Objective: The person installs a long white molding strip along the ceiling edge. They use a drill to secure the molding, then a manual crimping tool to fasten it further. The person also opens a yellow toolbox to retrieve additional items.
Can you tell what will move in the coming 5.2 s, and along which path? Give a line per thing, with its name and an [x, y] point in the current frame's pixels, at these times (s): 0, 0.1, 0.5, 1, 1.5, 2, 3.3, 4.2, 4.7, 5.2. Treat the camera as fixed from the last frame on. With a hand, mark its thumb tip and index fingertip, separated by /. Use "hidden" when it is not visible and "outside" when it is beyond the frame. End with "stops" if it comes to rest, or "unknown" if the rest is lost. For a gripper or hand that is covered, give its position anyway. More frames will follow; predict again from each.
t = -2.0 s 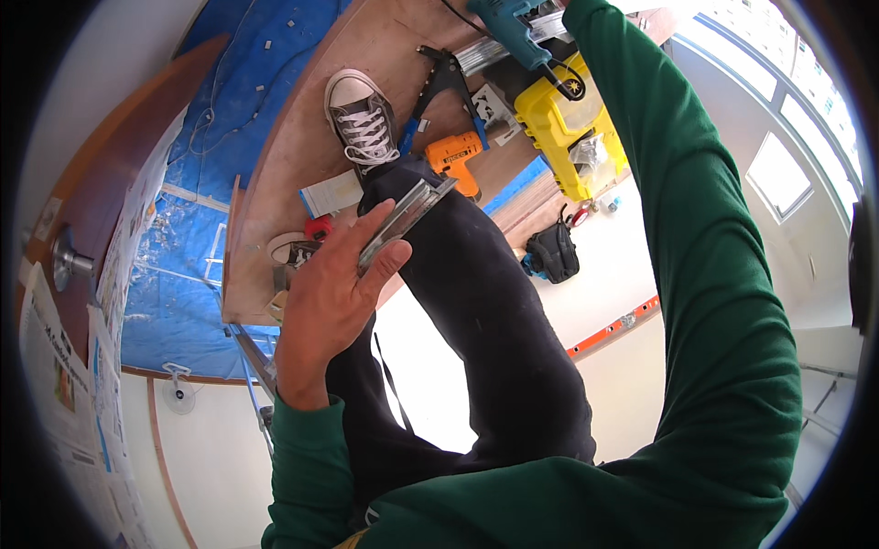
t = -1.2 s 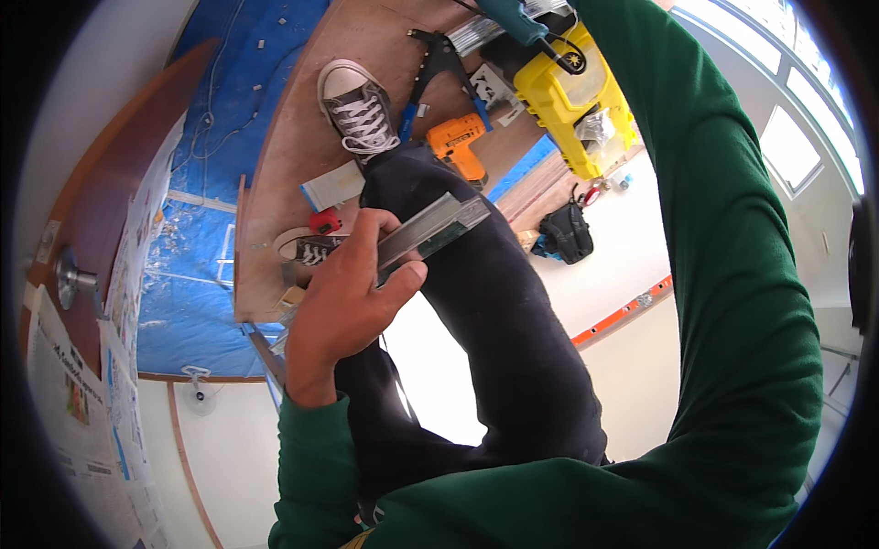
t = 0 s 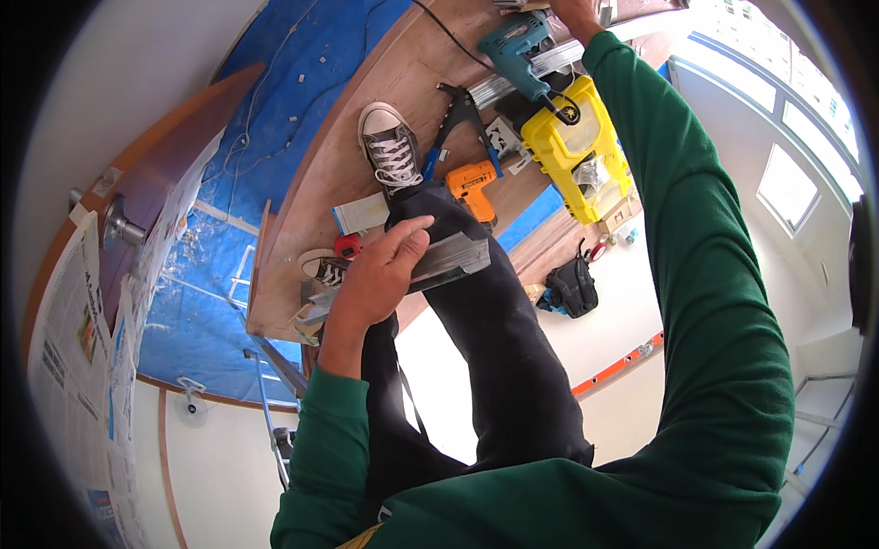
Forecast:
short silver metal channel: [405, 274] [406, 274] [402, 278] [410, 269] [399, 274] [394, 278] outside hidden hidden hidden
small silver rivet: hidden hidden hidden [438, 206] [432, 216] [416, 212] outside hidden hidden hidden
left hand: [424, 233]/[427, 222] [421, 233]/[427, 209] [435, 222]/[428, 202] [451, 217]/[435, 196] [430, 224]/[423, 217] [415, 218]/[410, 221] outside unknown
right hand: outside outside outside/[545, 3] [449, 211]/[443, 216] [447, 214]/[443, 214] [458, 127]/[479, 113] outside unknown

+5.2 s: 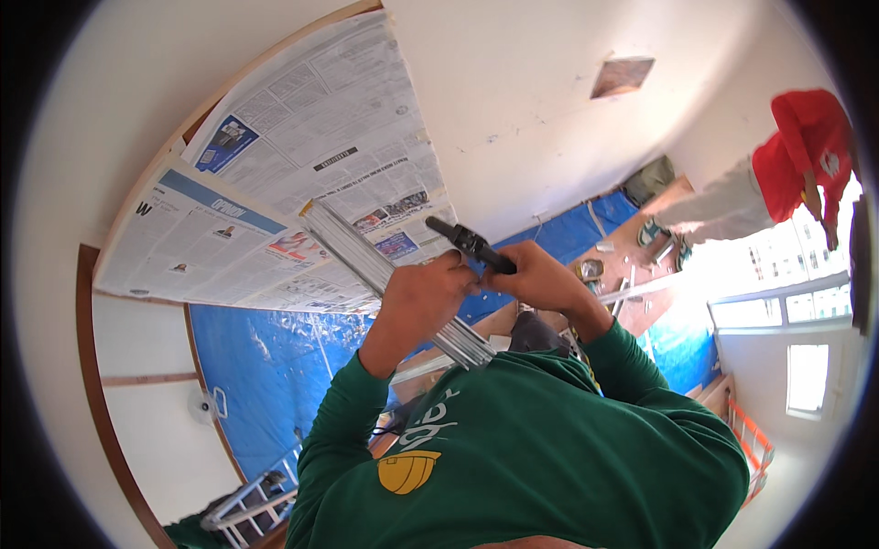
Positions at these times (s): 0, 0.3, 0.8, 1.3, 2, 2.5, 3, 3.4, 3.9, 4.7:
short silver metal channel: [393, 285] [409, 291] [367, 299] [347, 297] [360, 279] [362, 286] [371, 284] [377, 314] [401, 311] [360, 332]
black hand riveter with blue grips: [478, 250] [478, 224] [456, 215] [406, 251] [399, 246] [396, 249] [401, 245] [422, 226] [417, 208] [454, 196]
small silver rivet: [444, 248] [408, 230] [342, 199] [321, 203] [325, 197] [321, 206] [335, 198] hidden hidden [369, 258]
left hand: [468, 288]/[468, 285] [461, 257]/[458, 253] [326, 199]/[352, 207] [320, 205]/[334, 196] [323, 198]/[333, 192] [319, 207]/[329, 200] [329, 203]/[339, 200] [331, 234]/[340, 241] [398, 238]/[398, 241] [356, 266]/[371, 262]
right hand: [489, 282]/[492, 281] [492, 255]/[494, 245] [472, 185]/[461, 205] [421, 215]/[426, 244] [410, 211]/[420, 239] [409, 213]/[414, 248] [414, 217]/[422, 241] [438, 206]/[430, 224] [410, 190]/[412, 206] [476, 170]/[471, 180]

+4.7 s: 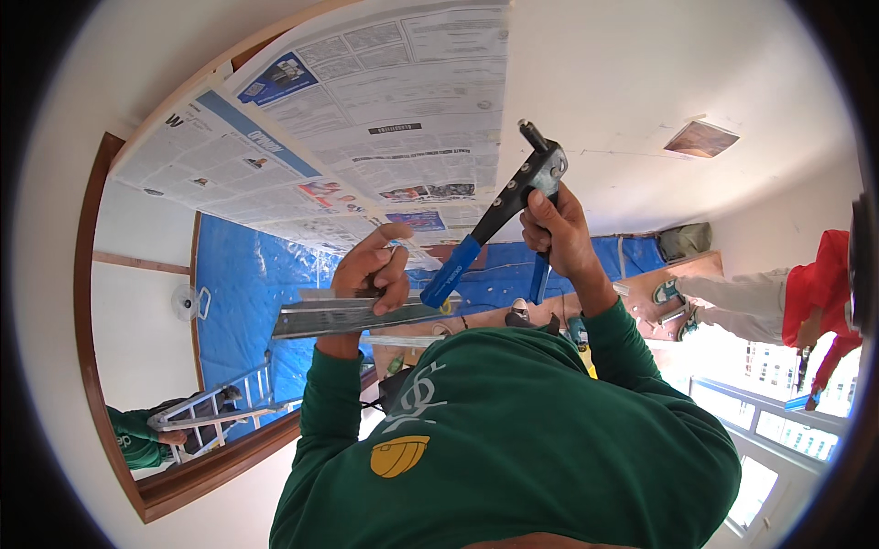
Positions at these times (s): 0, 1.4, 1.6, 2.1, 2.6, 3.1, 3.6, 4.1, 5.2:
short silver metal channel: [364, 314] [456, 352] [424, 297] [464, 290] [463, 275] [468, 298] [477, 276] [387, 265] [348, 238]
black hand riveter with blue grips: [505, 209] [543, 257] [564, 262] [508, 258] [503, 257] [542, 235] [540, 236] [539, 259] [512, 268]
small silver rivet: [397, 243] hidden hidden hidden hidden hidden hidden [445, 212] [464, 206]
left hand: [382, 247]/[399, 247] [510, 301]/[499, 312] [443, 210]/[488, 237] [479, 202]/[514, 223] [475, 191]/[515, 227] [506, 232]/[508, 227] [521, 232]/[525, 220] [459, 226]/[437, 224] [459, 193]/[409, 220]
right hand: [538, 192]/[528, 197] [572, 247]/[550, 247] [569, 262]/[545, 245] [507, 257]/[497, 243] [508, 251]/[504, 251] [543, 227]/[538, 227] [531, 224]/[512, 229] [560, 218]/[538, 224] [523, 228]/[506, 240]

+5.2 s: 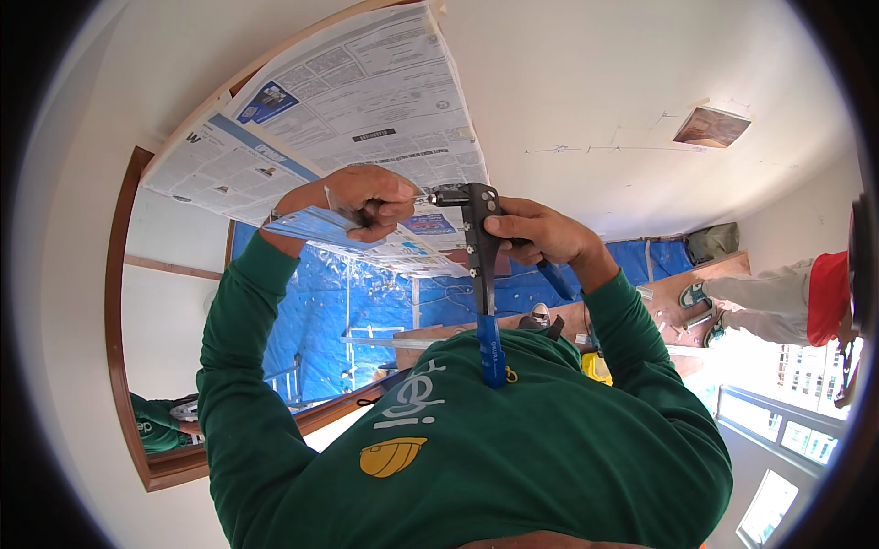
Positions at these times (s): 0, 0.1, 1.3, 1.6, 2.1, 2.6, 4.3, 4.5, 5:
short silver metal channel: [319, 226] [320, 228] [339, 240] [268, 321] hidden [142, 99] hidden hidden hidden
black hand riveter with blue grips: [482, 257] [482, 257] [496, 219] [501, 109] [434, 20] outside hidden hidden hidden
small silver rivet: [420, 196] [422, 196] [464, 136] outside outside hidden hidden hidden hidden
left hand: [413, 184]/[373, 211] [414, 185]/[373, 211] [412, 167]/[393, 213] [288, 211]/[293, 228] unknown
right hand: [488, 216]/[478, 231] [488, 217]/[480, 232] [519, 184]/[498, 199] [568, 87]/[538, 107] [519, 5]/outside outside unknown

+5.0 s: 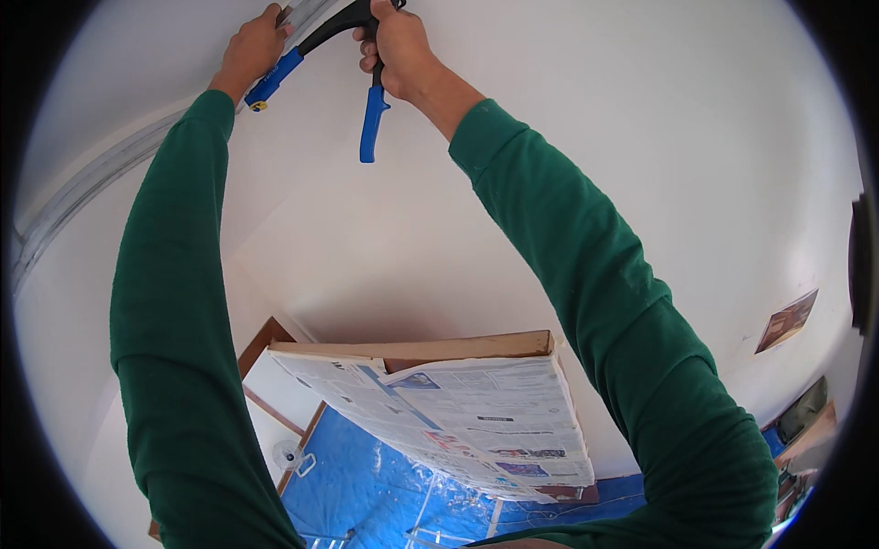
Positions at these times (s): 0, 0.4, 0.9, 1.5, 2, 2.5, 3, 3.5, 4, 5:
short silver metal channel: [298, 16] [301, 16] [266, 42] stops
black hand riveter with blue grips: [341, 25] [338, 22] [316, 16] [316, 20] [284, 48] [312, 30] [288, 46] [320, 27] [306, 58] [338, 76]
left hand: [285, 25]/[275, 16] [290, 25]/[277, 16] [283, 24]/[263, 21] [278, 50]/[247, 69] [283, 36]/[250, 66] [275, 38]/[249, 54] [287, 38]/[245, 72] [300, 54]/[255, 61] [295, 124]/[254, 53] [215, 149]/[206, 175]
right hand: outside/[364, 18] outside/[363, 15] outside/[343, 2] outside/[302, 5] outside outside/[294, 12] outside outside/[305, 2] outside/[305, 10] [362, 53]/[344, 85]

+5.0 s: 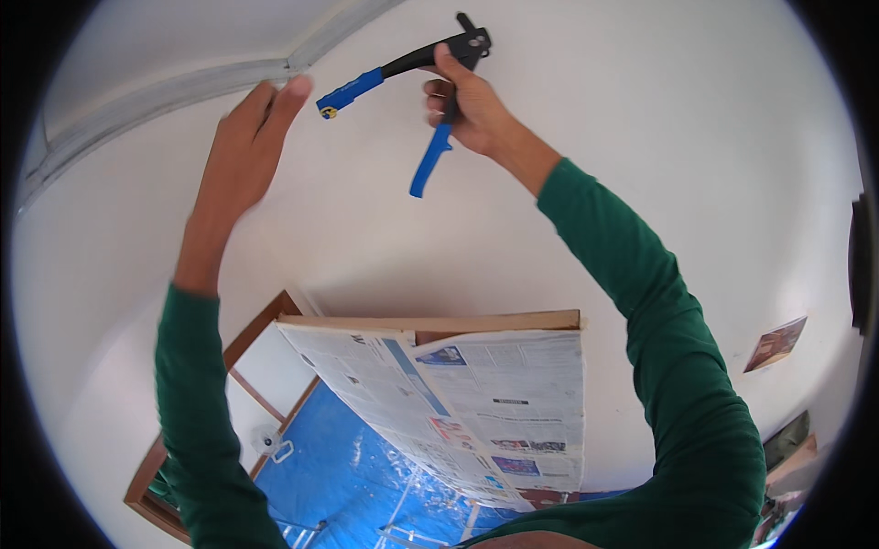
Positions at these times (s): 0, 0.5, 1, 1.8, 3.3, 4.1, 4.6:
black hand riveter with blue grips: [419, 62] [485, 272] [506, 380] [475, 452] outside outside outside
left hand: [306, 95]/[279, 121] [416, 347]/[381, 346] [308, 380]/[346, 398] [402, 446]/[407, 436] outside/[582, 548] outside outside
right hand: [447, 46]/[420, 70] [507, 275]/[513, 289] [520, 381]/[514, 382] [482, 451]/[487, 450] outside [676, 544]/[675, 544] [677, 546]/[678, 548]

